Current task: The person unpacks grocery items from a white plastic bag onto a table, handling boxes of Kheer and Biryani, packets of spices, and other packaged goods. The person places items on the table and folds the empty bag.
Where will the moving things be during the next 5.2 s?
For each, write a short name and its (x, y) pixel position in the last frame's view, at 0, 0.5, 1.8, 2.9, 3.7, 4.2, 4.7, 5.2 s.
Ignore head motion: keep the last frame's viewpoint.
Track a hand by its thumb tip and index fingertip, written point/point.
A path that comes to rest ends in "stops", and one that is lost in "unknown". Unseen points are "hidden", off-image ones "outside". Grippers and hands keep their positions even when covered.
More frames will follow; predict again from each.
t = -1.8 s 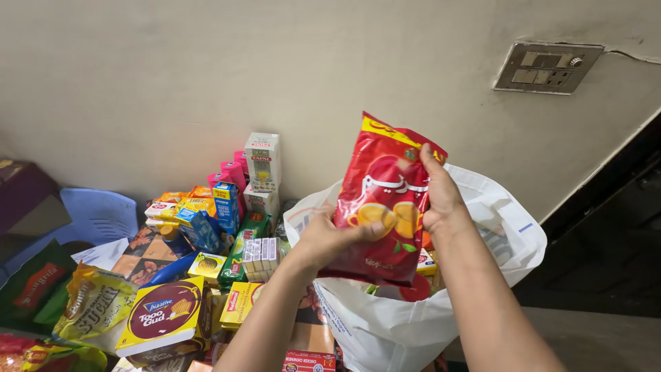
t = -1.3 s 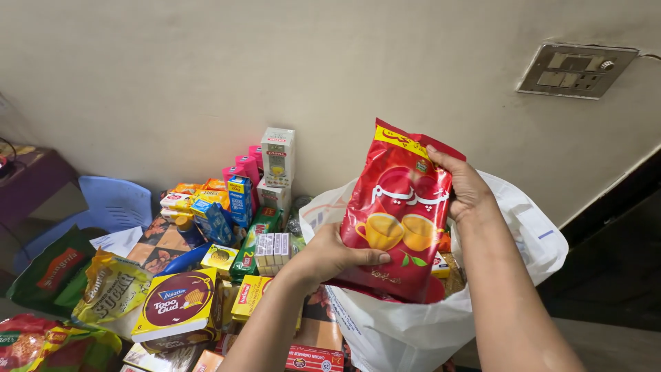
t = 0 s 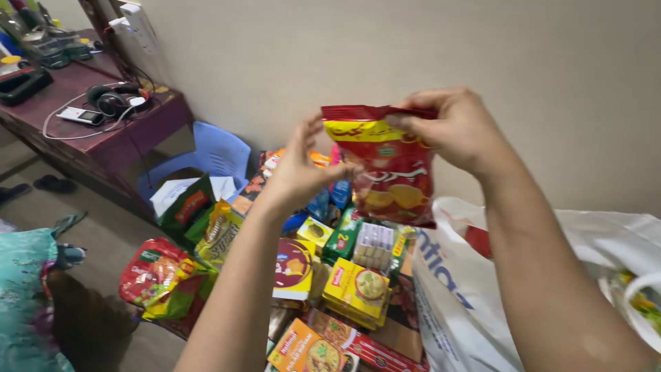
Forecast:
red tea packet: (384, 167) (259, 151) (247, 194) (259, 193) stops
small orange packet: hidden hidden hidden (562, 275) (562, 275) (577, 288) outside (620, 239)
small orange packet: hidden hidden hidden (538, 254) (538, 254) (531, 246) (523, 236) (514, 225)
left hand: (362, 176)/(325, 118) (251, 144)/(237, 139) (233, 201)/(219, 199) (351, 103)/(350, 90) (507, 275)/(505, 274) (519, 255)/(524, 247) (499, 248)/(483, 232) (528, 176)/(501, 203)
right hand: (396, 126)/(393, 118) (309, 93)/(308, 81) (403, 123)/(402, 122) outside/(643, 180) (559, 295)/(537, 267) (575, 309)/(560, 286) (617, 244)/(617, 243) (584, 199)/(556, 217)

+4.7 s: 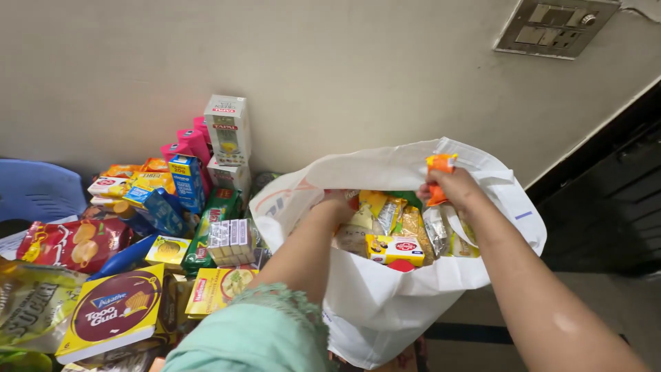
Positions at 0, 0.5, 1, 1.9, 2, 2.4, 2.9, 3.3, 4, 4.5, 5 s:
small orange packet: (439, 178) (389, 188) (294, 196) outside outside outside (25, 193) (56, 191) hidden hidden hidden
small orange packet: (351, 202) (332, 196) (292, 205) (7, 213) (5, 216) (4, 223) (64, 203) (81, 200) hidden hidden hidden
yellow and white soap box: (395, 249) (395, 249) (383, 245) (118, 134) (108, 148) (114, 179) (98, 180) stops
left hand: (355, 213)/(344, 202) (328, 146)/(330, 175) (290, 176)/(316, 178) outside/(17, 201) outside/(17, 208) outside/(21, 215) (83, 200)/(90, 206) (47, 196)/(83, 214) (38, 153)/(63, 172) (265, 130)/(278, 130) (338, 279)/(335, 273)
right hand: (428, 181)/(432, 180) (377, 154)/(373, 175) (398, 265)/(387, 238) (122, 154)/(144, 145) (121, 171)/(137, 157) (127, 194)/(140, 178) (52, 195)/(61, 189) (95, 212)/(89, 196) (29, 130)/(57, 124) (280, 135)/(290, 131) (373, 215)/(370, 207)

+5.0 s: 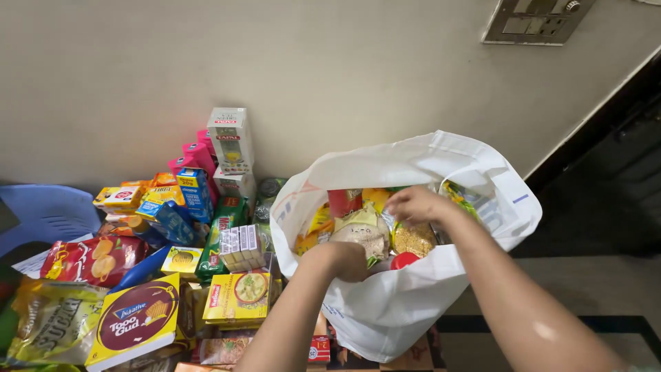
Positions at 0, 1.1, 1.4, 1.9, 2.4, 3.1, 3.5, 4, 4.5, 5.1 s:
clear grain packet with green edges: (360, 236) (355, 208) (355, 157) (284, 176) (229, 260) (301, 314) (305, 313) (311, 312) stops
yellow and white soap box: hidden hidden hidden hidden hidden hidden hidden (333, 182) (111, 195) (120, 180)
left hand: (359, 276)/(355, 271) (346, 166)/(346, 162) (340, 178)/(325, 150) (294, 219)/(252, 188) (227, 296)/(204, 284) (297, 323)/(279, 322) (295, 288)/(267, 253) (296, 263)/(295, 227) (146, 205)/(139, 211) (119, 199)/(119, 175)
right hand: (388, 214)/(385, 207) (368, 185)/(359, 172) (388, 106)/(385, 114) (304, 93)/(281, 101) (238, 173)/(242, 177) (357, 260)/(361, 254) (352, 251)/(355, 245) (342, 181)/(343, 179) (203, 145)/(204, 160) (217, 151)/(212, 163)

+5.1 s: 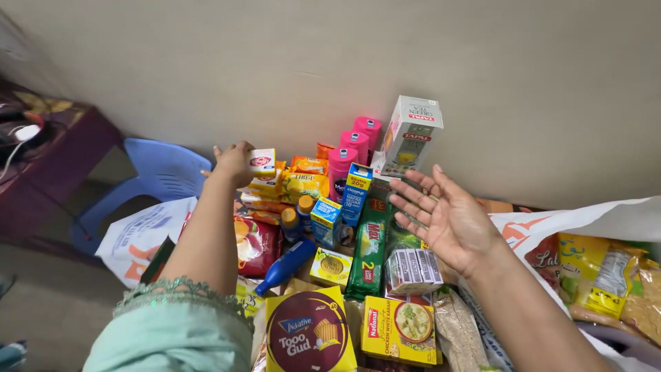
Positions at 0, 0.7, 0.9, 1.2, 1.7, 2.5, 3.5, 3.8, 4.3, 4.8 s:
yellow and white soap box: (260, 162) (271, 174) stops
red chili powder packet: (543, 263) (543, 263) (543, 263) (543, 263) (543, 263) (523, 271) outside outside (529, 369) outside
left hand: (250, 179)/(251, 153) (277, 148)/(263, 134) (328, 109)/(328, 112) (466, 140)/(465, 137) (570, 268)/(579, 263) (534, 223)/(514, 223) (637, 174)/(622, 179) (653, 194)/(610, 205) outside outside
right hand: (435, 162)/(410, 172) (444, 170)/(414, 175) (478, 166)/(447, 171) (531, 336)/(485, 272) outside outside outside outside outside/(590, 253) outside

